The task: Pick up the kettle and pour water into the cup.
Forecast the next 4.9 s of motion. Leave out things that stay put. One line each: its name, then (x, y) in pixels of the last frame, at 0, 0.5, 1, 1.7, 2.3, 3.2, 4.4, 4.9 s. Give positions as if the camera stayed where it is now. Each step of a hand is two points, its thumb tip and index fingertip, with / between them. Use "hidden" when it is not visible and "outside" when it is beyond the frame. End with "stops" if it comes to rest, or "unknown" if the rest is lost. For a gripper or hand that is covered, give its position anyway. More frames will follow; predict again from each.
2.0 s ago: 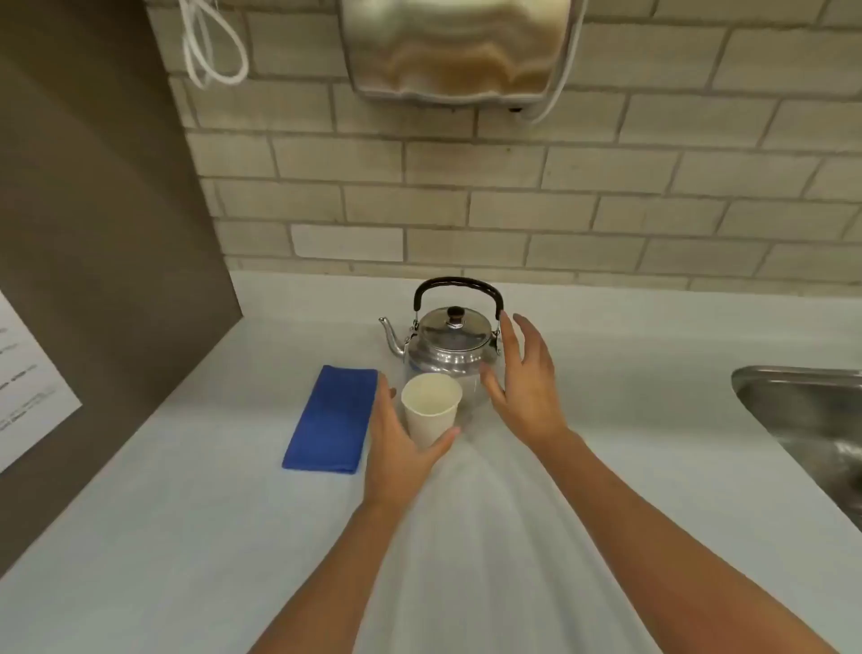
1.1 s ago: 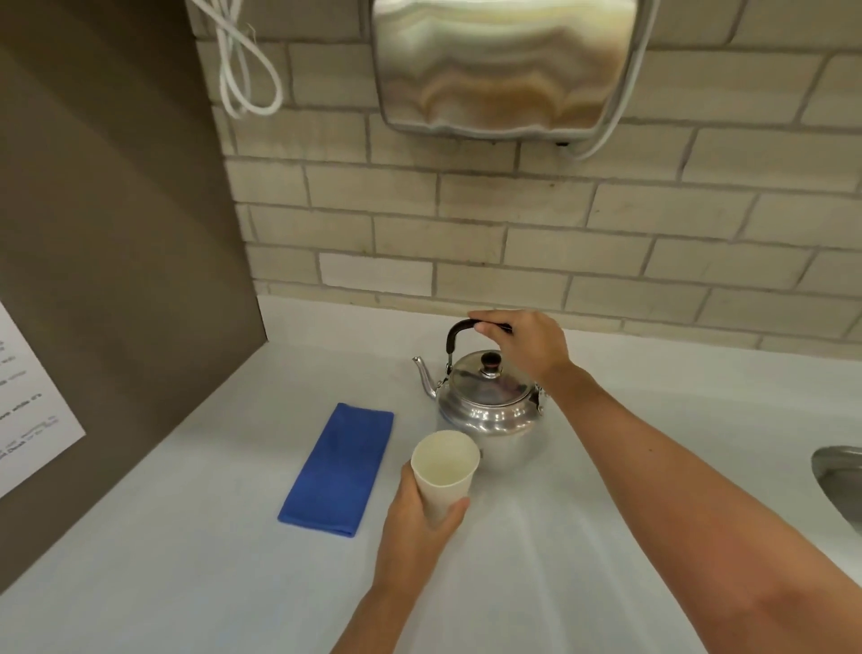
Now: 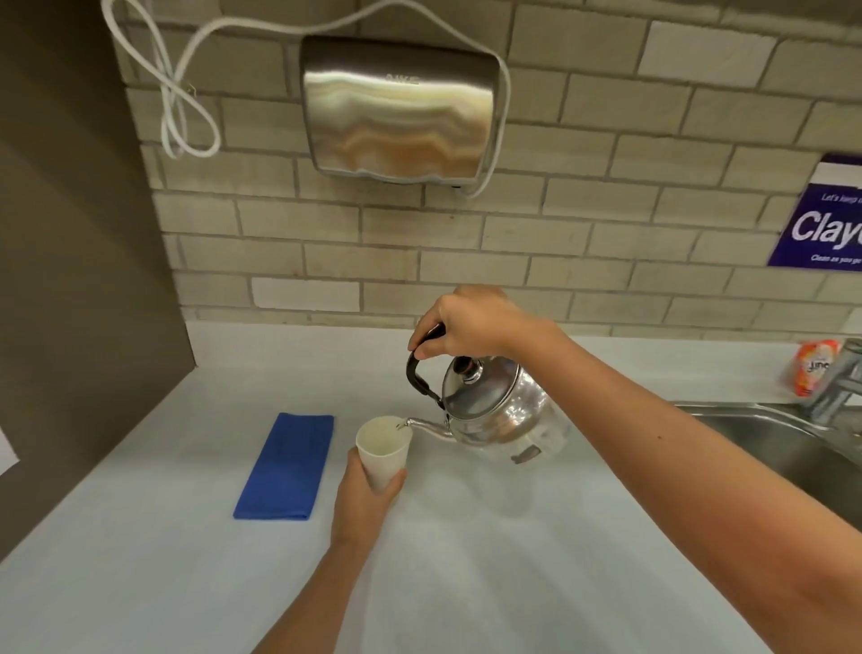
silver kettle with black handle: (501, 403) (501, 402) (500, 406) (500, 406) (500, 404) (496, 404) (498, 401) (438, 390)
right hand: (412, 351)/(409, 344) (409, 348)/(407, 342) (409, 355)/(405, 347) (410, 355)/(408, 349) (407, 354)/(405, 348) (403, 354)/(401, 348) (446, 323)/(440, 314) (415, 317)/(414, 314)

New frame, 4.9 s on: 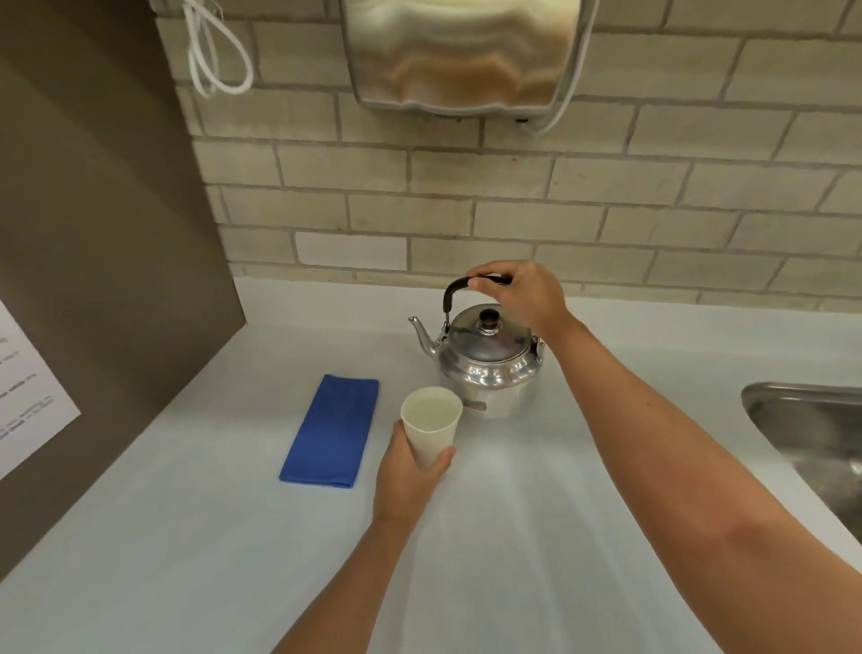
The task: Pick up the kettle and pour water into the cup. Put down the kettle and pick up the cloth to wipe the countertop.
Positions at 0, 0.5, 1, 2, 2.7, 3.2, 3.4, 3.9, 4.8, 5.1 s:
silver kettle with black handle: (490, 360) (467, 369) stops
folded blue cloth: (331, 432) (331, 432) (340, 431) (383, 560) (387, 622) (539, 652) (475, 588) (601, 464) (472, 583) (526, 560)
left hand: (456, 450)/(420, 420) (455, 453)/(421, 419) (328, 412)/(331, 378) (402, 542)/(388, 488) (402, 589)/(361, 538) (566, 616)/(513, 557) (506, 553)/(456, 518) (625, 448)/(595, 418) (502, 551)/(476, 503) (548, 545)/(522, 494)
right hand: (468, 279)/(467, 275) (454, 292)/(452, 289) (511, 458)/(516, 426) (520, 494)/(528, 462) (616, 498)/(617, 467) (646, 489)/(640, 451) (663, 476)/(663, 439) (683, 464)/(675, 434) (548, 497)/(533, 467) (557, 478)/(542, 475)

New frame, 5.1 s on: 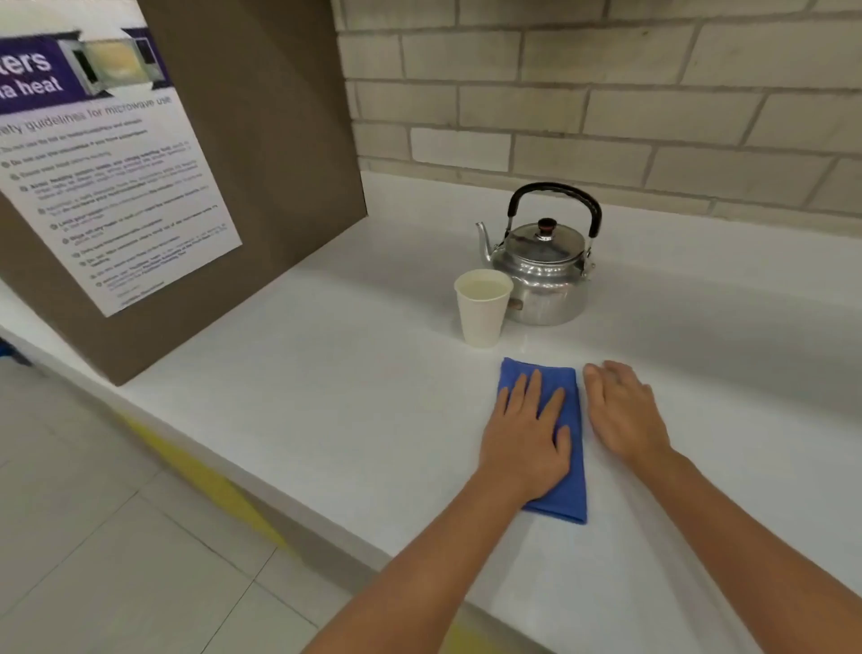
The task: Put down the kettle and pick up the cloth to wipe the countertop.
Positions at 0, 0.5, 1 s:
folded blue cloth: (541, 438) (367, 307) (363, 315)
left hand: (559, 423)/(551, 379) (382, 295)/(377, 274) (379, 304)/(384, 280)
right hand: (591, 374)/(582, 375) (581, 353)/(589, 339) (580, 349)/(590, 334)

